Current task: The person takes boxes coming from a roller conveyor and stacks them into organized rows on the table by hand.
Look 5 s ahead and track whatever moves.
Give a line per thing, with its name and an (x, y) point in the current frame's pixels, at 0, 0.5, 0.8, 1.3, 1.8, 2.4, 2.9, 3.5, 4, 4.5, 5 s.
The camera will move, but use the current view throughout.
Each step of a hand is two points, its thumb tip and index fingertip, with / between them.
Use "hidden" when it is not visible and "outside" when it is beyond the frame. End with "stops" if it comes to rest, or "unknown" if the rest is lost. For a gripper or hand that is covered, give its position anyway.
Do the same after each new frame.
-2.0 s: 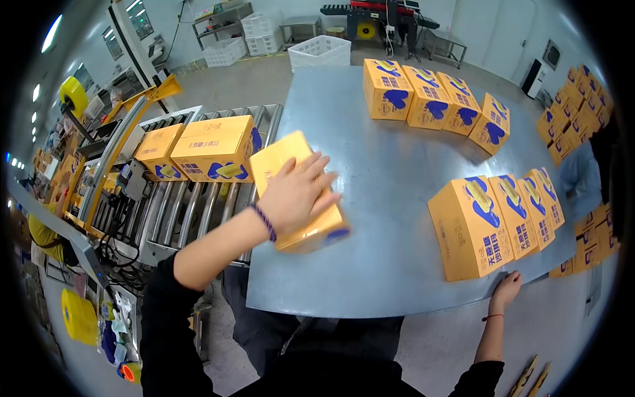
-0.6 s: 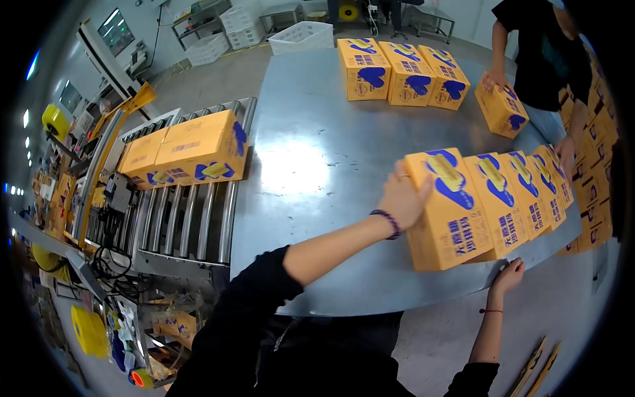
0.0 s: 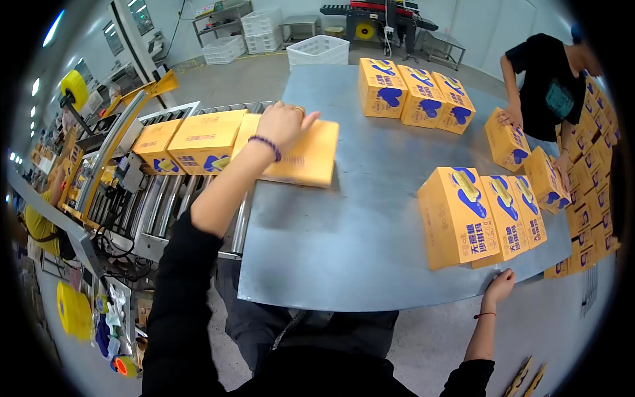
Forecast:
yellow snack carton: (288, 151) (350, 243) (447, 233) (489, 223) stops
yellow snack carton: (208, 143) (208, 143) (208, 143) (208, 143) (300, 198) (427, 248) (449, 244) (493, 225) stops
yellow snack carton: (159, 147) (159, 147) (159, 147) (159, 147) (159, 147) (159, 147) (159, 147) (255, 146) (302, 247) (437, 240) (481, 209)
left hand: (310, 120)/(296, 116) (346, 246)/(357, 208) (446, 228)/(462, 215) (423, 160)/(423, 140) (314, 159)/(300, 147) (446, 259)/(459, 238) (453, 261)/(467, 234) (297, 102)/(283, 118) (332, 279)/(338, 228) (465, 259)/(475, 236) (386, 168)/(380, 143)

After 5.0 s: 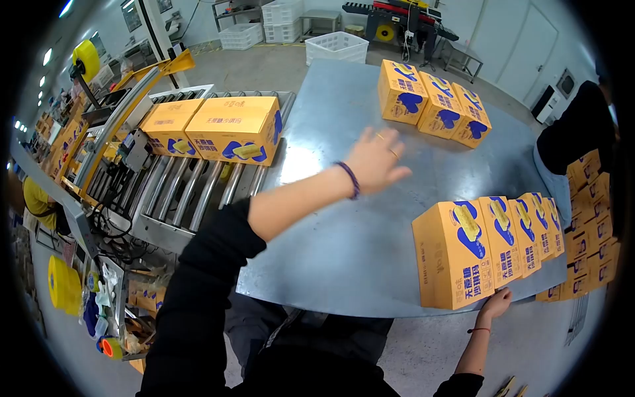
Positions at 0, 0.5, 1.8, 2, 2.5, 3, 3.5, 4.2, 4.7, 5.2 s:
yellow snack carton: (234, 130) (287, 165) (458, 252) (522, 222) stops
yellow snack carton: (173, 128) (173, 128) (173, 128) (173, 128) (295, 200) (398, 294) (454, 245) (506, 239) stops
yellow snack carton: hidden (210, 120) (210, 120) (210, 120) (210, 120) (210, 120) (210, 120) (256, 111) (280, 198) (436, 264)
left hand: (405, 173)/(401, 147) (329, 120)/(303, 135) (456, 233)/(466, 208) (385, 119)/(373, 101) (306, 199)/(305, 161) (454, 314)/(466, 280) (490, 272)/(501, 256) (324, 81)/(303, 81) (295, 245)/(296, 186) (445, 298)/(458, 269)
right hand: (509, 287)/(499, 292) (508, 288)/(499, 293) (509, 289)/(500, 293) (509, 289)/(499, 294) (510, 286)/(501, 291) (526, 276)/(524, 280) (533, 279)/(526, 285) (532, 281)/(524, 288) stops

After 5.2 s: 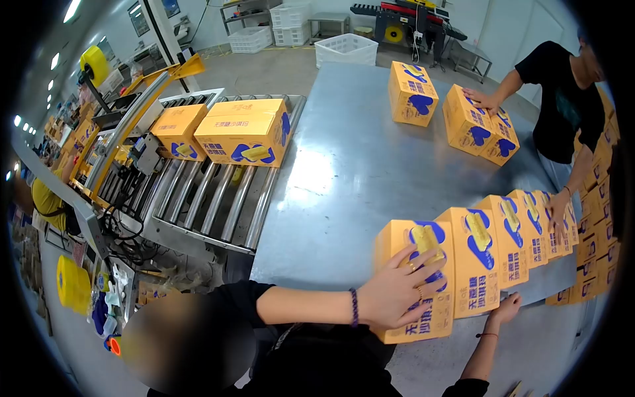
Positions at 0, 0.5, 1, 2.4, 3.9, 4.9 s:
yellow snack carton: (414, 281) (419, 273) (429, 263) (527, 183) stops
yellow snack carton: (243, 132) (243, 132) (243, 132) (306, 213) (528, 247) (528, 247)
yellow snack carton: (181, 132) (181, 132) (181, 132) (181, 132) (298, 255) (382, 249)
left hand: (425, 307)/(440, 281) (429, 310)/(441, 280) (425, 328)/(443, 288) (317, 226)/(318, 191) (311, 239)/(317, 207) (371, 298)/(394, 256)
right hand: (518, 293)/(509, 299) (512, 292)/(505, 298) (509, 293)/(503, 297) (495, 300)/(485, 303) stops

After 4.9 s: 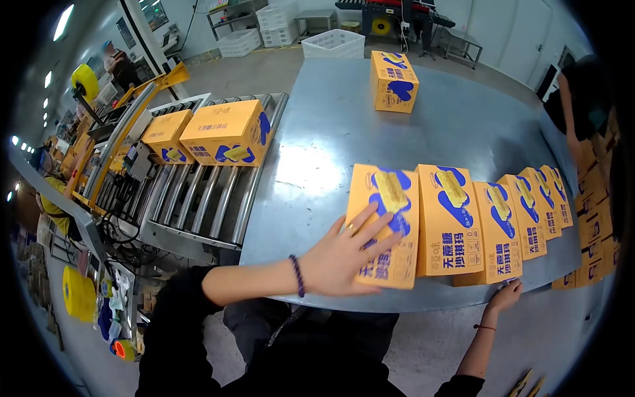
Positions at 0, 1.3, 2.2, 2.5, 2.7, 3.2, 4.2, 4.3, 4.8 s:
yellow snack carton: (382, 226) (530, 216) stops
yellow snack carton: (226, 133) (258, 208) (483, 215) stops
yellow snack carton: (169, 138) (169, 138) (169, 138) (169, 138) (169, 138) (286, 138) (416, 212) (441, 221) (457, 226)
left hand: (377, 289)/(398, 234) (254, 248)/(276, 227) (489, 269)/(497, 246) (289, 336)/(279, 338) (265, 340)/(259, 345) (262, 331)/(260, 338) stops
right hand: (520, 278)/(510, 283) (514, 278)/(506, 284) (520, 279)/(510, 285) (508, 298)/(499, 298) (384, 261)/(384, 270) (293, 118)/(303, 102) (432, 192)/(463, 168) (456, 206)/(487, 188) (464, 212)/(491, 192)

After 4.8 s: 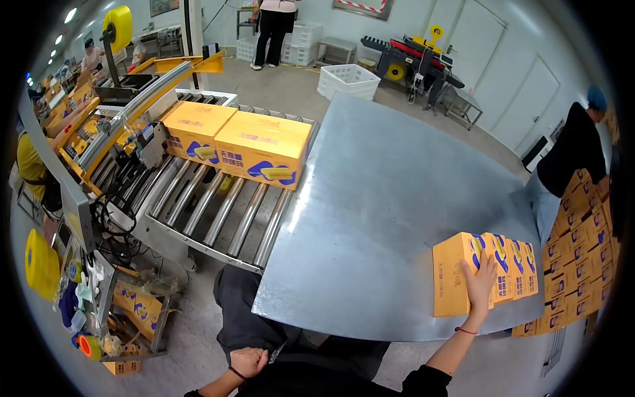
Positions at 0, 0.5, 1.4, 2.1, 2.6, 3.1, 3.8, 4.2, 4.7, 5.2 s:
yellow snack carton: (462, 274) (513, 281) (513, 281) (513, 281) (513, 281) (513, 281) hidden hidden hidden hidden
yellow snack carton: (263, 149) (263, 149) (315, 250) (468, 294) (488, 292) (496, 300) stops
yellow snack carton: (196, 131) (196, 131) (196, 131) (196, 131) (196, 131) (196, 131) (314, 227) (309, 263) (463, 300) (468, 301)
yellow snack carton: hidden (242, 150) (242, 150) (242, 150) (242, 150) (242, 150) (242, 150) (242, 150) (242, 150) (329, 176)
right hand: (463, 264)/(484, 251) (393, 196)/(399, 175) (312, 260)/(310, 206) (466, 289)/(489, 264) (483, 287)/(506, 271) (432, 211)/(439, 198) (314, 262)/(310, 220) (331, 251)/(331, 203) (472, 284)/(488, 263) (369, 173)/(377, 154)

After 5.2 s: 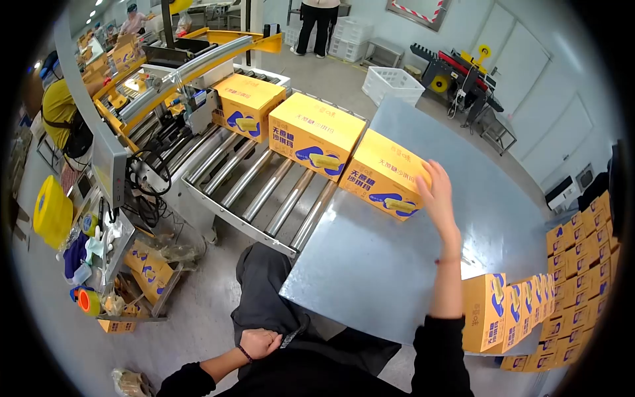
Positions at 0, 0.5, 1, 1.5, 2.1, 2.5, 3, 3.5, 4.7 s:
yellow snack carton: (387, 175) (366, 201) (384, 249) (457, 304) (463, 303) stops
yellow snack carton: (316, 135) (316, 135) (316, 135) (316, 135) (389, 173) (361, 216) (383, 273) (444, 312) (444, 312)
left hand: (282, 338)/(273, 342) (279, 338)/(272, 342) (280, 339)/(273, 342) (281, 338)/(274, 341) (279, 337)/(271, 342) (279, 338)/(271, 342) (282, 334)/(276, 336) (383, 361)/(404, 338) (428, 306)/(430, 303)
right hand: (416, 179)/(426, 163) (373, 217)/(394, 184) (363, 265)/(382, 218) (449, 304)/(483, 287) (389, 155)/(408, 146) (366, 240)/(386, 208) (351, 269)/(371, 233) (474, 321)/(488, 306) (496, 238)/(506, 233)

